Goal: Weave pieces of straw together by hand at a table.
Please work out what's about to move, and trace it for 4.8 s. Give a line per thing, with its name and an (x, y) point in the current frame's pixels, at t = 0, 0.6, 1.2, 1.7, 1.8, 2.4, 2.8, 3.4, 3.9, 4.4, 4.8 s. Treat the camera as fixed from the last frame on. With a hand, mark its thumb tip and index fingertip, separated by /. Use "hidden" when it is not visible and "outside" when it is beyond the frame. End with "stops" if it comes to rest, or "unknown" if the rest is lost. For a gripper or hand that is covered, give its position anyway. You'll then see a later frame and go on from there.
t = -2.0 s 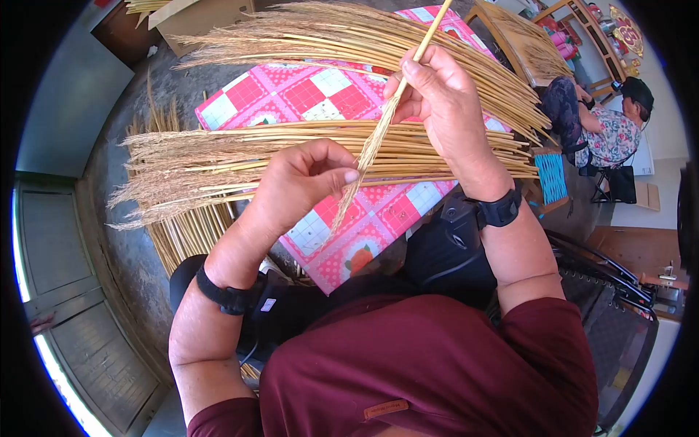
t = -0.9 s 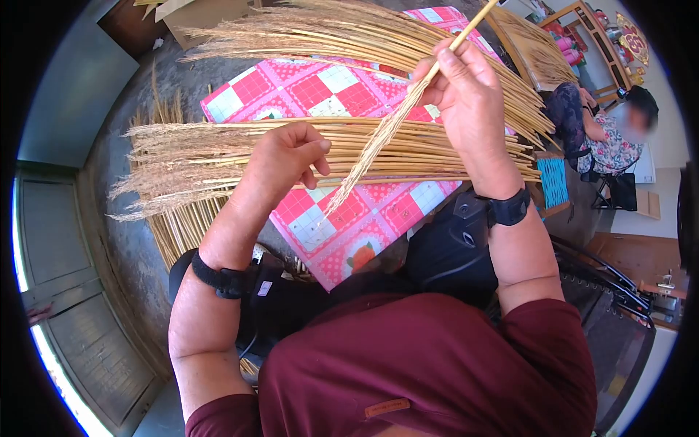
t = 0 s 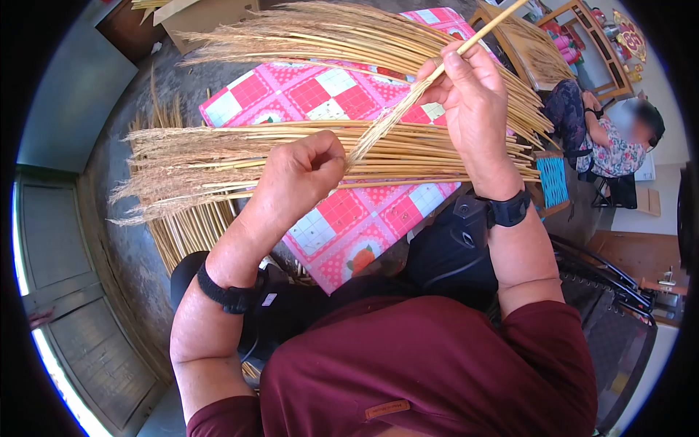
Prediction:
dried straw stalk with feathery seed head: (416, 94) (445, 87) (396, 104) (387, 110) (378, 105) (347, 119) stops
left hand: (338, 163)/(338, 170) (334, 148)/(338, 143) (353, 160)/(354, 161) (364, 197)/(359, 204) (358, 185)/(353, 194) (338, 183)/(339, 192) (345, 175)/(346, 182) (349, 181)/(352, 187) (348, 185)/(350, 188) (347, 177)/(350, 183) (348, 183)/(347, 185)
right hand: (455, 53)/(442, 52) (495, 45)/(482, 42) (386, 86)/(377, 94) (376, 88)/(369, 100) (351, 117)/(350, 129) (352, 173)/(355, 178) (356, 170)/(356, 174) (357, 174)/(358, 178) (356, 177)/(358, 183) (356, 174)/(356, 179) (358, 173)/(356, 177)

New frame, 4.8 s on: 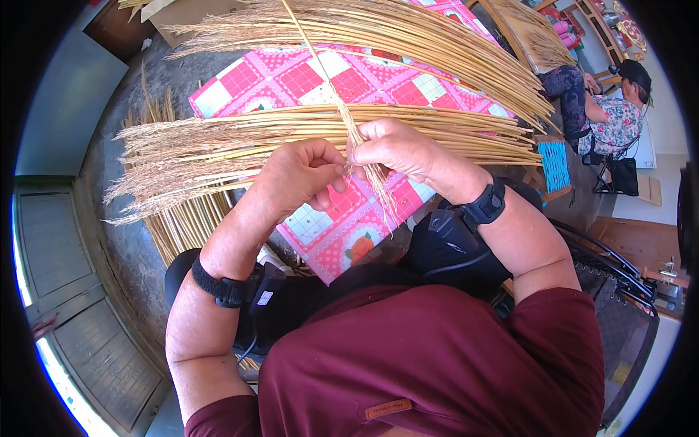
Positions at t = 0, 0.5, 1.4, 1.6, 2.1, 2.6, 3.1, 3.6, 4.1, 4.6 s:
dried straw stalk with feathery seed head: (341, 105) (333, 106) (352, 105) (352, 106) (347, 107) (348, 97) (331, 105) (302, 108) (374, 77) (376, 76)
left hand: (342, 168)/(341, 171) (333, 154)/(335, 157) (348, 163)/(350, 158) (349, 163)/(350, 161) (346, 158)/(345, 161) (340, 160)/(341, 162) (368, 168)/(370, 166) (365, 191)/(371, 189) (337, 155)/(344, 153) (349, 145)/(352, 149)
right hand: (352, 157)/(351, 162) (348, 163)/(345, 165) (361, 147)/(358, 153) (362, 146)/(358, 154) (356, 149)/(353, 154) (355, 117)/(344, 134) (353, 128)/(323, 146) (351, 114)/(323, 138) (360, 111)/(357, 115) (359, 125)/(359, 125)

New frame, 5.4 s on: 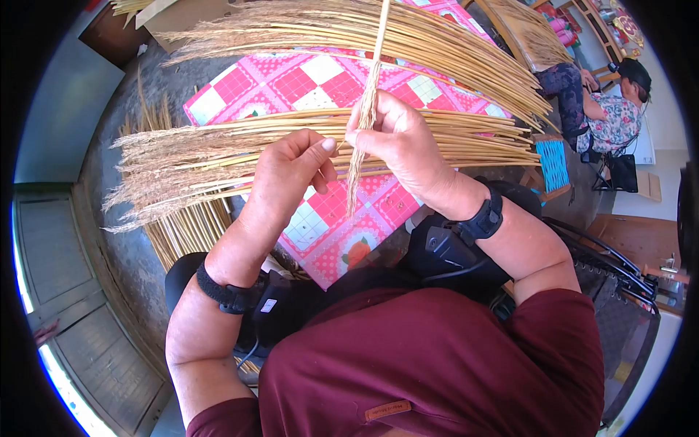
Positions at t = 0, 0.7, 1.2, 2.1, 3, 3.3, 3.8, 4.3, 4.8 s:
dried straw stalk with feathery seed head: (372, 81) (366, 86) (367, 85) (361, 89) (376, 85) (378, 85) (377, 85) (366, 89) (380, 86)
left hand: (335, 149)/(333, 156) (343, 166)/(345, 163) (341, 167)/(337, 152) (322, 151)/(320, 155) (341, 170)/(344, 168) (340, 169)/(343, 166) (344, 170)/(345, 168) (335, 167)/(333, 169) (339, 153)/(334, 153)
right hand: (351, 136)/(354, 126) (353, 138)/(351, 127) (349, 139)/(344, 122) (339, 149)/(335, 129) (353, 137)/(348, 115) (353, 135)/(354, 119) (354, 135)/(353, 120) (343, 152)/(340, 129) (346, 137)/(351, 119)

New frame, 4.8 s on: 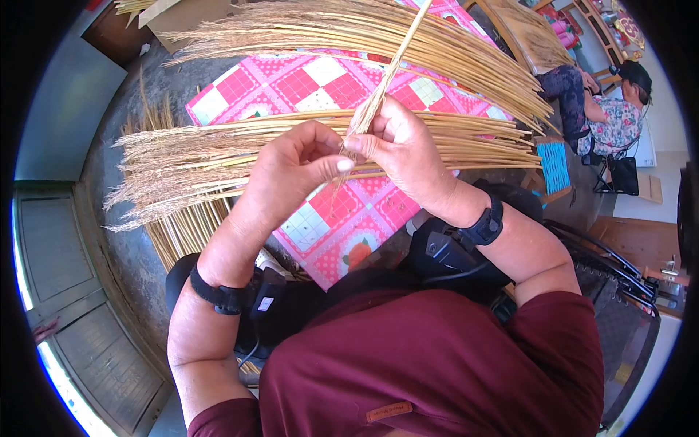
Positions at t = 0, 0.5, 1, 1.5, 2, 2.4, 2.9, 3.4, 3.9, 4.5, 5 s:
dried straw stalk with feathery seed head: (382, 87) (371, 88) (377, 87) (386, 83) (427, 61) (419, 63) (420, 68) (415, 74) (399, 76) (378, 93) (381, 99)
left hand: (341, 154)/(336, 154) (327, 153)/(338, 157) (338, 163)/(341, 165) (324, 154)/(325, 163) (347, 179)/(339, 171) (336, 175)/(339, 173) (314, 146)/(318, 155) (345, 157)/(350, 154) (341, 170)/(345, 169) (333, 161)/(334, 165) (325, 157)/(332, 160)
right hand: (348, 138)/(352, 120) (356, 121)/(357, 129) (361, 119)/(360, 125) (367, 112)/(364, 118) (414, 70)/(407, 73) (406, 73)/(399, 78) (397, 84)/(392, 84) (402, 83)/(397, 86) (386, 92)/(382, 96) (345, 140)/(345, 155) (345, 148)/(343, 159)

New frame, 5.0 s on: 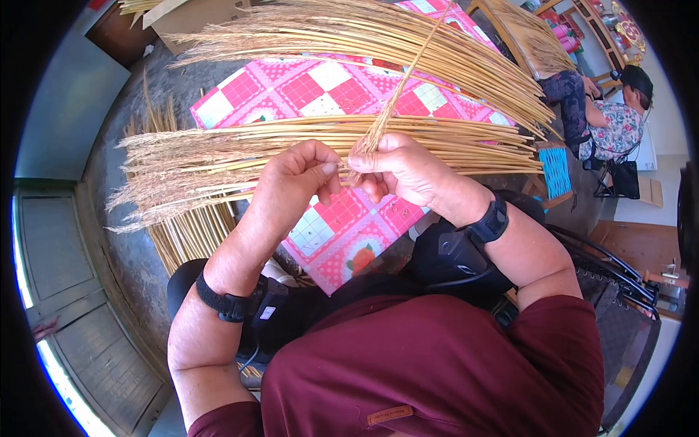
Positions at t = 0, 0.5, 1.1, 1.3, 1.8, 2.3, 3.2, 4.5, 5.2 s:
dried straw stalk with feathery seed head: (389, 107) (386, 111) (380, 113) (373, 115) (361, 120) (368, 108) (380, 106) (385, 119) (377, 141)
left hand: (332, 164)/(339, 167) (333, 160)/(340, 171) (329, 154)/(334, 168) (328, 145)/(340, 157) (357, 175)/(350, 168) (353, 181)/(346, 182) (340, 162)/(342, 163) (345, 183)/(345, 192) (348, 191)/(348, 199)
right hand: (352, 156)/(350, 166) (358, 161)/(352, 164) (365, 167)/(360, 165) (360, 177)/(357, 179) (358, 232)/(366, 228) (360, 134)/(357, 142) (369, 129)/(375, 143) (378, 145)/(384, 157) (377, 151)/(375, 159)

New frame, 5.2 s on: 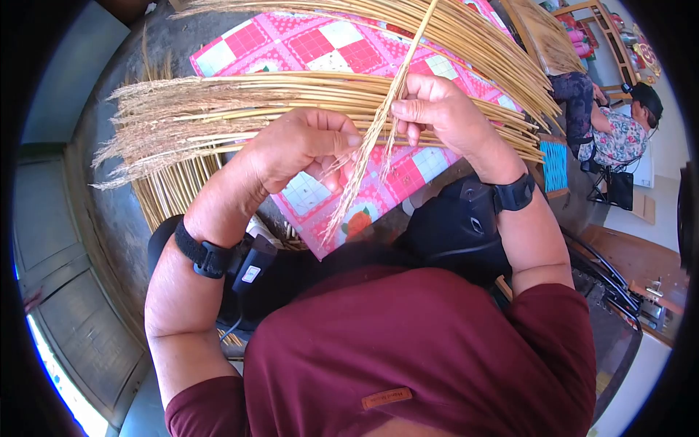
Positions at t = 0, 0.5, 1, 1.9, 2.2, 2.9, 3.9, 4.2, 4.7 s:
dried straw stalk with feathery seed head: (393, 92) (390, 92) (400, 86) (408, 64) (400, 65) (387, 68) (392, 74) (395, 74) (387, 78)
left hand: (357, 140)/(355, 149) (362, 139)/(357, 151) (364, 176)/(361, 176) (380, 148)/(375, 147) (369, 150)/(365, 148) (356, 129)/(359, 123) (329, 104)/(329, 110) (357, 118)/(361, 115) (347, 121)/(349, 122)
right hand: (391, 103)/(388, 112) (389, 101)/(386, 111) (404, 87)/(396, 94) (401, 71)/(394, 80) (396, 73)/(381, 82) (383, 79)/(370, 89) (387, 81)/(374, 90) (393, 79)/(378, 85) (384, 83)/(376, 87)

